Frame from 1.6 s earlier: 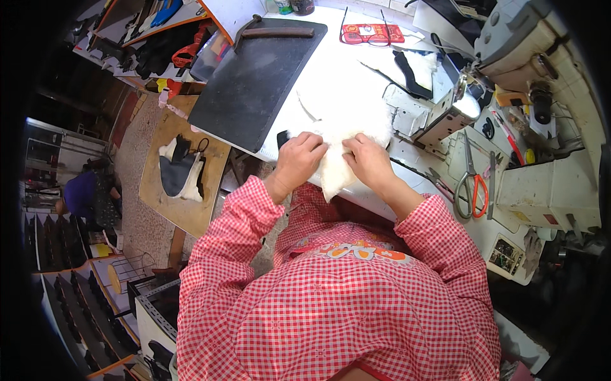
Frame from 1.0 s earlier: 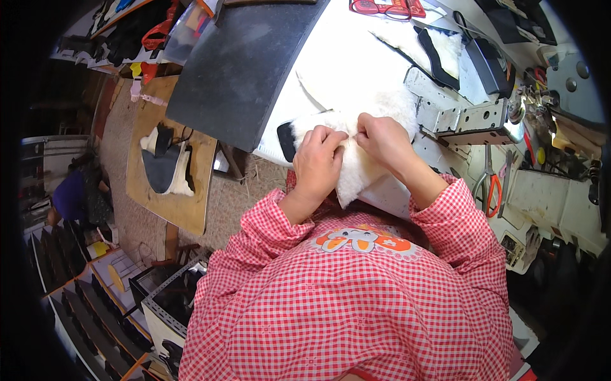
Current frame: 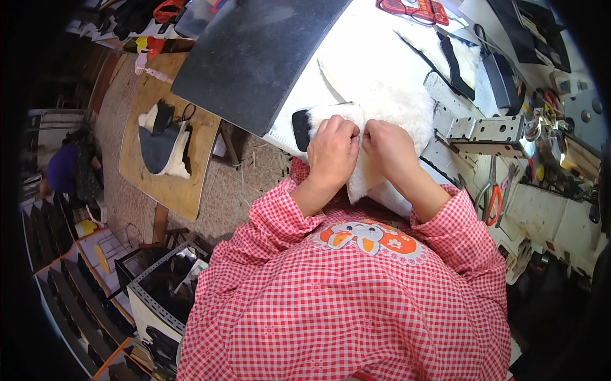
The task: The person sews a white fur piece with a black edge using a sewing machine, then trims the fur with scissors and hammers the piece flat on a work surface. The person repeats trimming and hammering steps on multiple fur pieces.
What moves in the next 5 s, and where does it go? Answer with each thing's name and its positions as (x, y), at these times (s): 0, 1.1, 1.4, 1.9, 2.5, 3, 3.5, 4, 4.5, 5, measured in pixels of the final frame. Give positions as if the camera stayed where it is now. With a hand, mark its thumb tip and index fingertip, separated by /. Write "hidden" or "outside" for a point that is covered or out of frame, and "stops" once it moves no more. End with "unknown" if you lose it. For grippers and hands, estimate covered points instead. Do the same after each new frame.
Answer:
fur-lined black leather shoe upper: (380, 112) (379, 125) (380, 118) (372, 109) (372, 109) (372, 110) (374, 110) (374, 112) (374, 110) (380, 121)
small thread snips: (456, 181) (459, 185) (453, 180) (371, 134) (372, 136) (372, 137) (378, 131) (374, 142) (368, 141) (452, 175)
left hand: (354, 139)/(353, 133) (355, 138)/(357, 135) (350, 139)/(351, 134) (356, 144)/(352, 128) (357, 145)/(351, 128) (358, 144)/(352, 128) (357, 141)/(352, 132) (355, 141)/(350, 140) (355, 136)/(350, 139) (337, 148)/(337, 136)
right hand: (365, 140)/(370, 137) (465, 201)/(467, 185) (449, 181)/(450, 170) (379, 143)/(386, 134) (379, 144)/(385, 136) (374, 144)/(378, 134) (378, 140)/(383, 130) (377, 151)/(383, 144) (369, 151)/(378, 147) (449, 181)/(458, 168)

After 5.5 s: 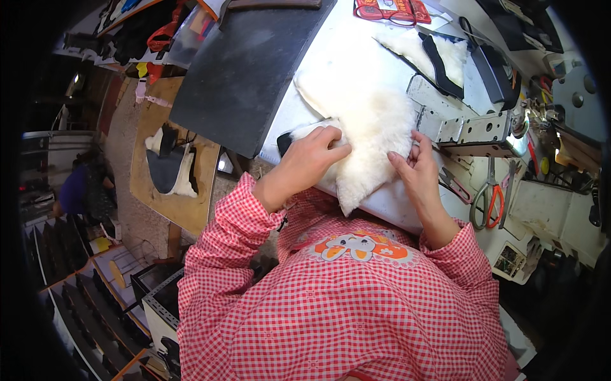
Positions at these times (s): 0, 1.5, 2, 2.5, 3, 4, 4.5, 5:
fur-lined black leather shoe upper: (361, 131) (359, 129) (289, 46) (278, 82) (275, 77) (265, 89) (256, 82) (257, 80)
wooden-handled cobbler's hammer: (267, 5) (267, 5) (267, 5) (267, 5) (257, 8) (300, 48) (259, 28) (275, 46)
left hand: (335, 159)/(346, 148) (334, 194)/(348, 149) (228, 65)/(245, 64) (254, 112)/(247, 89) (253, 109)/(247, 87) (262, 111)/(242, 82) (257, 96)/(219, 75) unknown
right hand: (389, 153)/(405, 134) (500, 129)/(502, 126) (489, 176)/(490, 170) (318, 28)/(313, 15) (293, 10)/(289, 4) (315, 75)/(324, 62) (278, 61)/(294, 48) (289, 66)/(305, 54)

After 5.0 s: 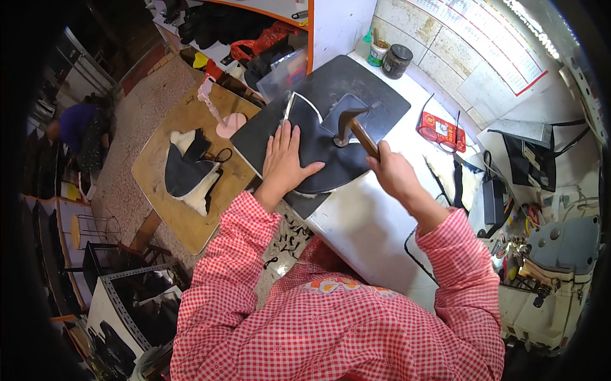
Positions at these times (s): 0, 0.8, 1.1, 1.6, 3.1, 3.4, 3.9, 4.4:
fur-lined black leather shoe upper: (325, 150) (326, 148) (327, 151) (327, 151) (322, 150) (326, 150) (328, 153) (335, 87)
wooden-handled cobbler's hammer: (363, 136) (352, 110) (362, 130) (371, 124) (367, 127) (384, 140) (403, 236) (408, 248)
right hand: (366, 159)/(380, 154) (348, 144)/(362, 139) (362, 151)/(375, 146) (374, 153)/(388, 152) (370, 159)/(382, 158) (384, 166)/(395, 167) (395, 254)/(405, 251) (398, 264)/(404, 263)

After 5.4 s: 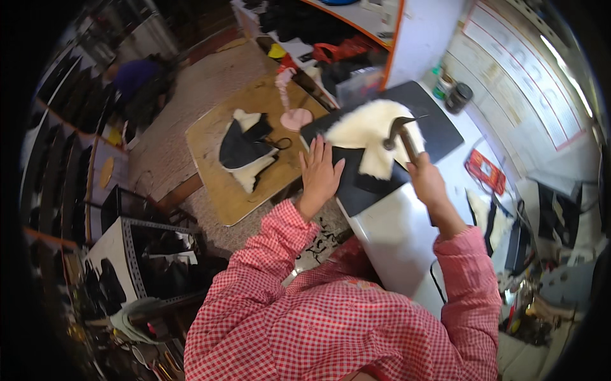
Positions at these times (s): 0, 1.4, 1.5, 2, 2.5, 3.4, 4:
fur-lined black leather shoe upper: (242, 148) (305, 85) (344, 122) (370, 167) (376, 172) (373, 182) (385, 180)
wooden-handled cobbler's hammer: (408, 145) (437, 180) (422, 161) (428, 140) (427, 146) (388, 159) (427, 147)
left hand: (339, 162)/(325, 144) (305, 130)/(308, 124) (335, 158)/(339, 153) (353, 205)/(355, 202) (369, 175)/(360, 142) (343, 166)/(345, 151) (359, 166)/(351, 140)
right hand: (406, 163)/(418, 162) (429, 191)/(429, 197) (418, 172)/(419, 178) (422, 145)/(425, 153) (420, 169)/(431, 171) (391, 179)/(403, 179) (413, 175)/(427, 175)

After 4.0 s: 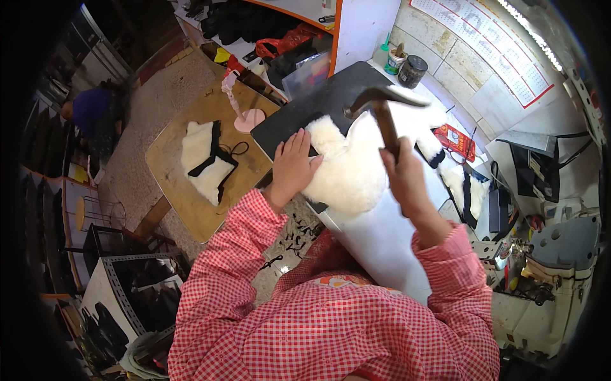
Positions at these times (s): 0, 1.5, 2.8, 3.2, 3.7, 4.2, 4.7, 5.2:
fur-lined black leather shoe upper: (348, 167) (342, 166) (336, 157) (349, 172) (358, 196) (353, 207) stops
wooden-handled cobbler's hammer: (386, 126) (391, 160) (449, 254) (443, 234) stops
large orange-handled scissors: hidden hidden (471, 295) (466, 294) (465, 309) (435, 262) (437, 264) (438, 271)
left hand: (319, 158)/(305, 133) (283, 149)/(278, 153) (307, 153)/(310, 130) (329, 167)/(333, 161) (369, 216)/(372, 201) (366, 235)/(370, 211) (355, 236)/(359, 206) (355, 236)/(356, 205)
right hand: (376, 157)/(390, 155) (383, 178)/(396, 179) (413, 254)/(425, 243) (453, 316)/(466, 304) (452, 317)/(473, 305) (426, 270)/(432, 248) (432, 265)/(434, 248) (439, 268)/(435, 254)

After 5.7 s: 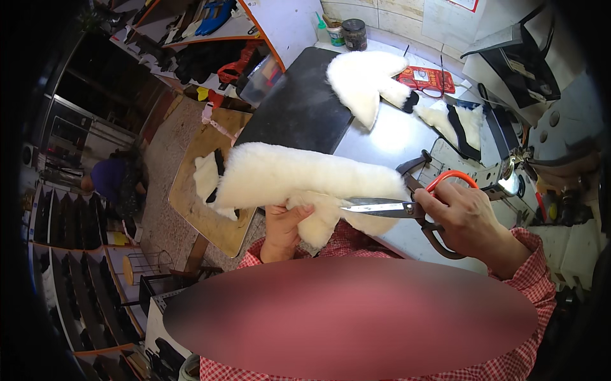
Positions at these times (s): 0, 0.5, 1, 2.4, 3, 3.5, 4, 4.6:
fur-lined black leather shoe upper: (310, 185) (320, 186) (320, 186) (320, 188) (288, 179) (307, 125) (305, 123) (317, 138)
wooden-handled cobbler's hammer: (413, 176) (413, 176) (413, 176) (413, 176) (413, 176) (413, 176) (413, 176) (379, 186)
large orange-handled scissors: (411, 210) (408, 206) (409, 205) (388, 204) (314, 198) (512, 239) (509, 229) (502, 233)
left hand: (312, 209)/(301, 175) (322, 208)/(313, 176) (329, 207)/(325, 178) (338, 204)/(338, 185) (300, 191)/(296, 172) (289, 140)/(281, 127) (301, 156)/(300, 134) (291, 119)/(283, 110)
right hand: (432, 211)/(420, 195) (428, 207)/(418, 191) (428, 207)/(419, 193) (408, 210)/(400, 194) (342, 208)/(332, 185) (502, 258)/(508, 236) (508, 246)/(520, 226) (433, 211)/(428, 188)

